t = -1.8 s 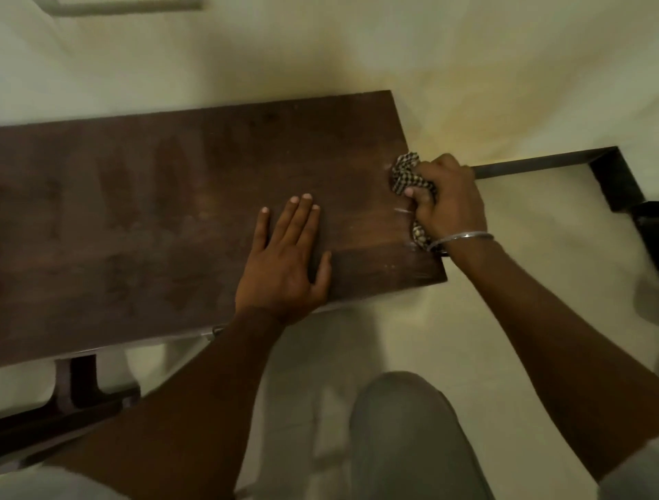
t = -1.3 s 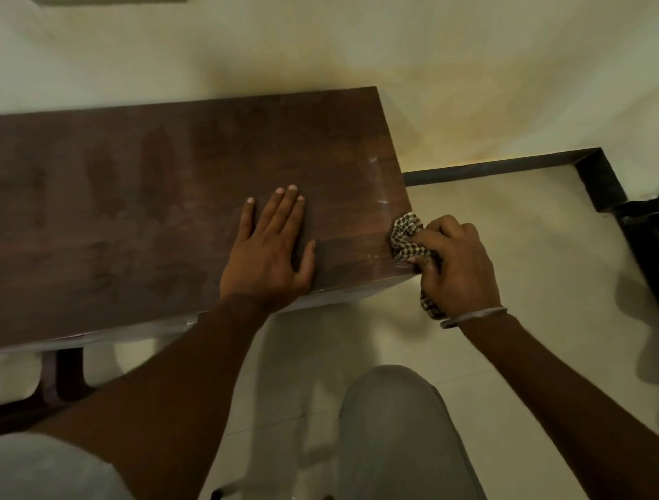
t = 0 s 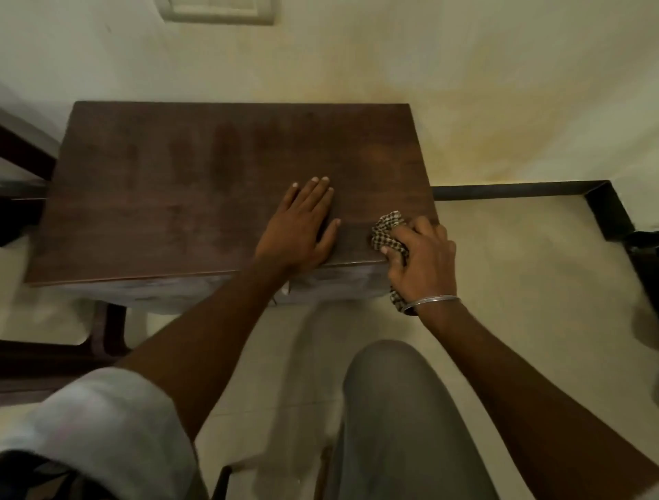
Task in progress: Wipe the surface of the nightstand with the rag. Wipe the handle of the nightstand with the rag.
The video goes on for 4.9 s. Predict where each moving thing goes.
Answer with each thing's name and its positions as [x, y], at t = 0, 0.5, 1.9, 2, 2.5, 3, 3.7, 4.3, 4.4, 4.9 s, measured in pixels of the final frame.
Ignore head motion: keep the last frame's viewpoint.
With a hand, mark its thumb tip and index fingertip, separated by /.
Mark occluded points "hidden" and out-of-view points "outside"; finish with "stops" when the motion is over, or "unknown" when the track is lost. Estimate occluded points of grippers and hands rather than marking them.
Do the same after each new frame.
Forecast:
checkered rag: [390, 238] [188, 245] [306, 186] [298, 180] [152, 142] [81, 152] [103, 234] [301, 238] [336, 254] [283, 304]
left hand: [335, 221]/[326, 191] [67, 216]/[47, 197] [163, 191]/[156, 165] [144, 182]/[134, 156] [76, 139]/[65, 120] [44, 135]/[62, 130] [78, 247]/[77, 215] [276, 255]/[272, 223] [262, 253]/[260, 227] [221, 230]/[226, 230]
right hand: [394, 253]/[392, 239] [202, 267]/[191, 253] [304, 201]/[317, 171] [297, 193]/[314, 165] [137, 133]/[160, 116] [71, 153]/[64, 125] [98, 266]/[97, 223] [302, 257]/[305, 226] [334, 269]/[340, 242] [282, 293]/[298, 288]

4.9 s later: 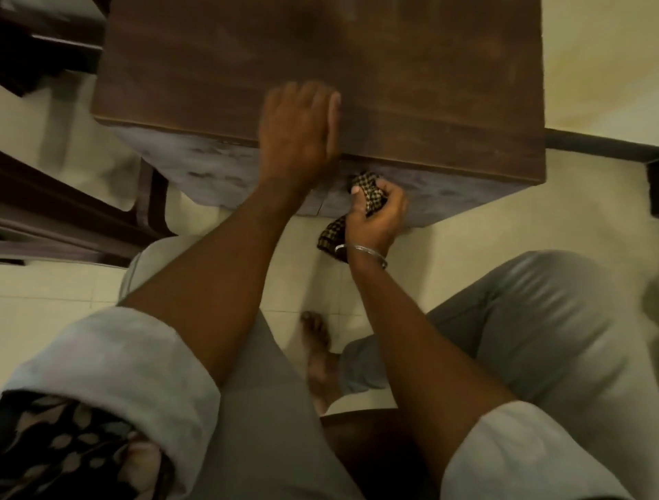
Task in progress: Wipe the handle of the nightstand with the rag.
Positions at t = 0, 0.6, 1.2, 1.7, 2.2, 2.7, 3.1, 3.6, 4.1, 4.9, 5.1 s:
checkered rag: [357, 203] [330, 227] [328, 215] [328, 215] [331, 206] [331, 214] [327, 217] [305, 225] [307, 202] [302, 205] [291, 226]
left hand: [325, 95]/[321, 101] [301, 85]/[297, 92] [303, 89]/[299, 97] stops
right hand: [360, 191]/[376, 189] [337, 200]/[351, 204] [335, 199]/[352, 202] [335, 194]/[357, 192] [340, 185]/[362, 185] [339, 190]/[358, 188] [342, 188]/[360, 185] [308, 205]/[328, 197] [301, 192]/[312, 181] [301, 189]/[310, 179] [308, 180]/[314, 174]

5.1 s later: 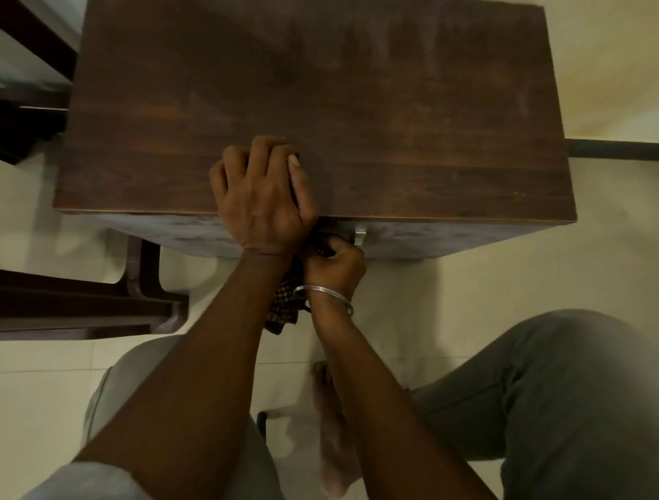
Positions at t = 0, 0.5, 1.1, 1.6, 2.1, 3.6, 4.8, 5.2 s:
checkered rag: [289, 291] [290, 290] [311, 254] [304, 254] [293, 271] [300, 260] [356, 251] [347, 260]
left hand: [286, 156]/[284, 158] [286, 156]/[284, 156] [282, 160]/[275, 166] [262, 153]/[257, 160] [259, 154]/[257, 161] [262, 157]/[247, 167] [313, 164]/[299, 161] [306, 160]/[290, 161]
right hand: [304, 239]/[310, 231] [302, 244]/[310, 234] [305, 255]/[313, 248] [296, 250]/[309, 243] [295, 246]/[310, 240] [296, 250]/[308, 243] [358, 239]/[376, 236] [351, 250]/[361, 245]

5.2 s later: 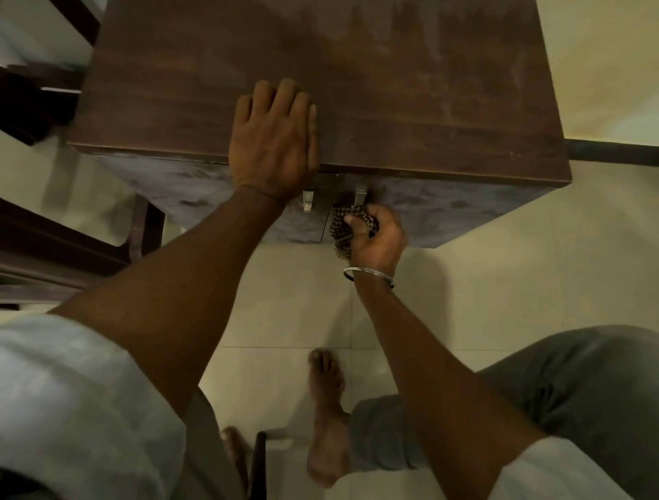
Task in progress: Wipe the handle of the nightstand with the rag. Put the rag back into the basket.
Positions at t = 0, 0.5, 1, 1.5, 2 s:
checkered rag: [347, 225] [346, 223] [351, 258] [164, 66] hidden
left hand: [309, 105]/[295, 112] [311, 107]/[298, 114] [275, 93]/[282, 128] outside unknown
right hand: [351, 213]/[361, 210] [353, 207]/[363, 204] [349, 214]/[364, 210] outside unknown

